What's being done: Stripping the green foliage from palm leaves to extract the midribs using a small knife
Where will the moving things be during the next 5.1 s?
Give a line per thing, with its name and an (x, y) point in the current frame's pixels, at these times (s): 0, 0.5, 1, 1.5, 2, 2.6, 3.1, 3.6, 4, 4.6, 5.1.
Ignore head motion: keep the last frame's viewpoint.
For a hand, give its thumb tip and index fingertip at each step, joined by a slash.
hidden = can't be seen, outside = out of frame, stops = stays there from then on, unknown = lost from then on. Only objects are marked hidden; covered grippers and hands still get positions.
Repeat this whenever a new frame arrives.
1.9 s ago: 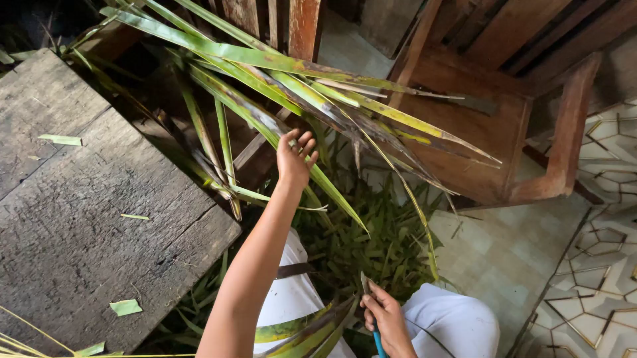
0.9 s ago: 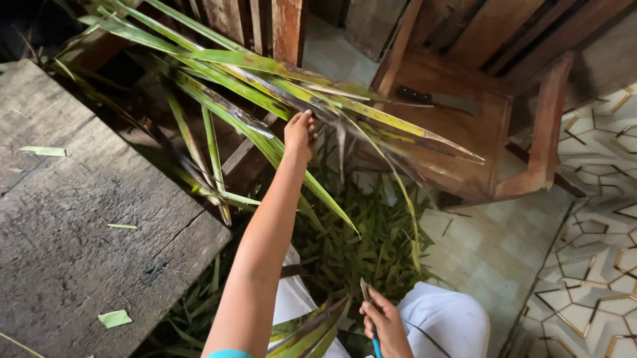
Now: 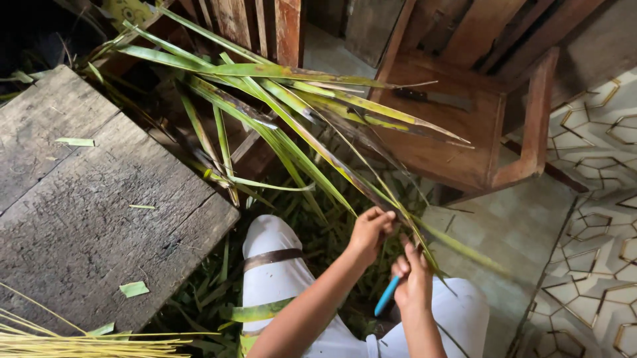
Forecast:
small blue-handled knife: (396, 278) (442, 328) (423, 334) (435, 311) (478, 329) outside outside outside outside outside outside
long green palm leaf: (383, 202) (407, 251) (440, 262) (473, 295) (518, 296) (494, 227) (434, 204) (483, 242) (483, 240) (463, 226) (437, 220)
left hand: (390, 216)/(386, 219) (329, 177)/(342, 181) (388, 248)/(391, 236) (368, 333)/(357, 271) (322, 338)/(337, 316) (362, 356)/(378, 343) (351, 337)/(357, 318) (371, 355)/(366, 345) (360, 347)/(364, 353) (357, 344)/outside outside/(363, 357)
right hand: (411, 247)/(414, 232) (465, 297)/(463, 300) (451, 306)/(444, 295) (460, 284)/(465, 280) (497, 297)/(512, 279) (472, 334)/(483, 304) outside/(375, 320) outside outside (373, 356)/(366, 335) (384, 329)/(378, 310)

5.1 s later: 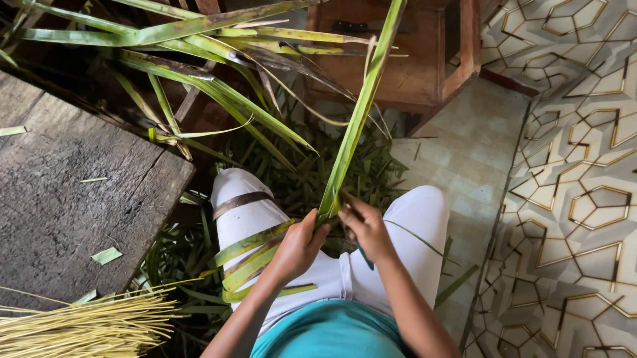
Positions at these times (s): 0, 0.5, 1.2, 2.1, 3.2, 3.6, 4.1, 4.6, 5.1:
small blue-handled knife: (356, 239) (365, 215) (378, 206) (379, 196) (379, 193) (382, 197) (380, 194) (380, 207) (379, 196)
long green palm leaf: (365, 104) (449, 110) (480, 146) (485, 145) (490, 150) (478, 156) (470, 152) (479, 144) (491, 133)
left hand: (331, 227)/(323, 230) (307, 181)/(310, 169) (304, 161)/(306, 171) (320, 178)/(319, 179) (347, 180)/(340, 171) (306, 165)/(310, 156) (252, 182)/(231, 175) (340, 197)/(352, 174) (356, 186)/(347, 176)
right hand: (341, 211)/(335, 199) (361, 191)/(361, 172) (368, 188)/(366, 179) (366, 186)/(365, 176) (367, 191)/(367, 178) (372, 188)/(372, 173) (370, 186)/(368, 173) (370, 189)/(368, 176) (366, 195)/(364, 183)

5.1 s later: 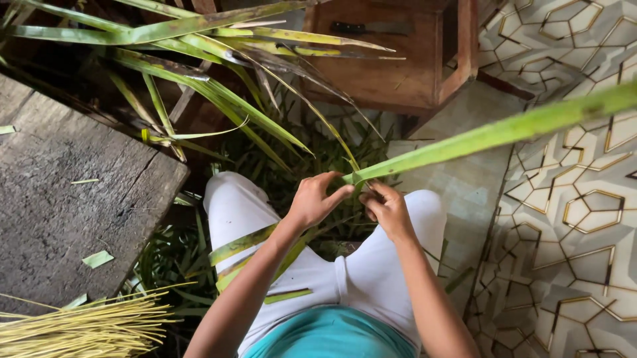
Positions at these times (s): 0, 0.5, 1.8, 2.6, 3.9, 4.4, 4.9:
small blue-handled knife: (374, 199) (372, 213) (356, 172) (359, 192) (355, 247) (359, 250) (355, 224)
long green palm leaf: (488, 136) (436, 93) (385, 76) (420, 83) (380, 100) (402, 101) (406, 98)
left hand: (351, 189)/(343, 179) (344, 189)/(344, 189) (329, 179)/(329, 179) (337, 192)/(337, 182) (326, 206)/(329, 214) (329, 218)/(327, 213) (326, 215)/(329, 208)
right hand: (361, 198)/(360, 186) (367, 187)/(365, 168) (334, 163)/(364, 134) (355, 160)/(363, 145) (342, 224)/(338, 202) (342, 227)/(335, 217) (342, 224)/(339, 207)

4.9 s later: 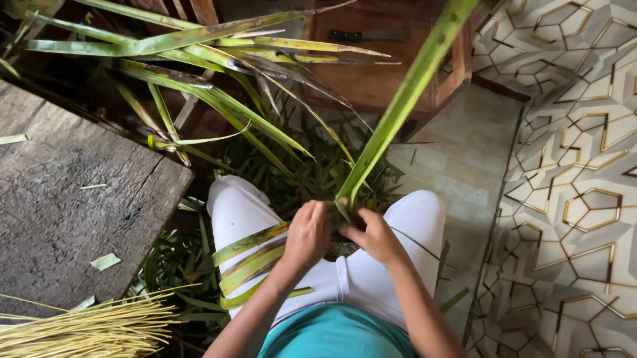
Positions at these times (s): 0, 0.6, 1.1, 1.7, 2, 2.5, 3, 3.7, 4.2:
small blue-handled knife: (356, 223) (362, 219) (345, 223) (356, 177) (351, 227) (351, 246) (351, 249) (344, 243) (357, 231)
long green palm leaf: (403, 101) (452, 164) (414, 189) (380, 172) (358, 101) (362, 104) (364, 105) (375, 102) (381, 132)
left hand: (328, 215)/(331, 208) (334, 215)/(331, 212) (326, 209)/(330, 181) (309, 206)/(310, 202) (318, 210)/(319, 207) (319, 217)/(322, 205) (322, 220)/(325, 223) (327, 219)/(323, 209) (299, 251)/(295, 240)
right hand: (344, 223)/(341, 207) (344, 224)/(314, 207) (319, 226)/(307, 224) (339, 175)/(334, 158) (348, 214)/(342, 195) (329, 228)/(328, 212) (335, 224)/(333, 206) (330, 218)/(328, 205) (351, 202)/(349, 183)

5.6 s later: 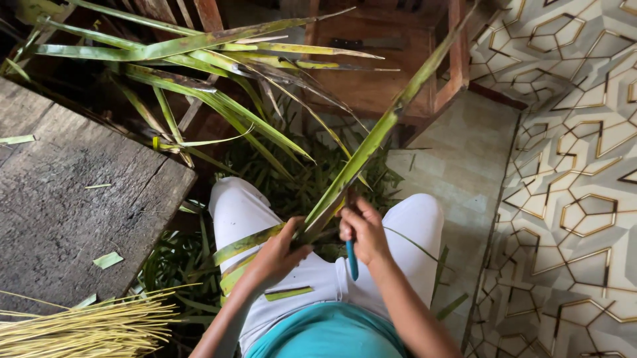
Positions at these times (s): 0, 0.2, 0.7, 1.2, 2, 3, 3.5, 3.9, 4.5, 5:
small blue-handled knife: (349, 239) (342, 250) (345, 246) (354, 236) (345, 244) (341, 250) (359, 226) (359, 246) (342, 250) (345, 258)
long green palm leaf: (365, 152) (350, 164) (335, 190) (325, 206) (322, 217) (302, 211) (302, 223) (313, 212) (322, 221) (320, 224)
left hand: (306, 251)/(306, 226) (314, 240)/(316, 219) (317, 247)/(314, 220) (307, 256)/(310, 229) (319, 243)/(324, 220) (306, 218)/(306, 213) (336, 225)/(330, 198) (310, 214)/(313, 210) (321, 219)/(318, 234) (321, 215)/(322, 226)
right hand: (343, 210)/(343, 201) (334, 220)/(335, 211) (340, 214)/(340, 200) (348, 205)/(347, 193) (343, 210)/(342, 202) (332, 222)/(341, 191) (356, 196)/(370, 173) (352, 215)/(352, 200) (326, 229)/(328, 245) (334, 231)/(334, 236)

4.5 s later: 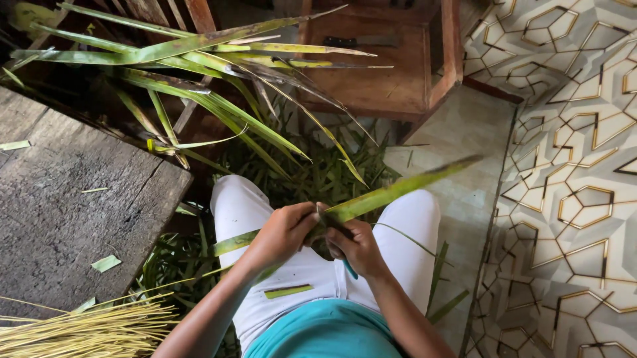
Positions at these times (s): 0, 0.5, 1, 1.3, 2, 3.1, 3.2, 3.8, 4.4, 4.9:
small blue-handled knife: (338, 247) (342, 255) (355, 254) (355, 251) (363, 216) (330, 257) (328, 262) (335, 265) (339, 267) (350, 264)
long green palm leaf: (318, 219) (317, 222) (321, 228) (320, 230) (286, 241) (298, 223) (298, 223) (300, 225) (303, 228) (303, 235)
left hand: (317, 217)/(315, 231) (317, 212)/(318, 224) (319, 221)/(319, 235) (315, 226)/(317, 241) (275, 250)/(281, 259) (302, 232)/(300, 229) (300, 231)/(298, 239) (301, 234)/(304, 241) (300, 233)/(303, 243) (300, 245)/(309, 249)
right hand: (323, 227)/(325, 243) (330, 228)/(330, 233) (338, 222)/(332, 211) (345, 218)/(338, 196) (361, 185)/(358, 164) (317, 231)/(310, 210) (314, 236)/(307, 215) (318, 238)/(310, 213) (323, 236)/(313, 216) (334, 238)/(322, 210)

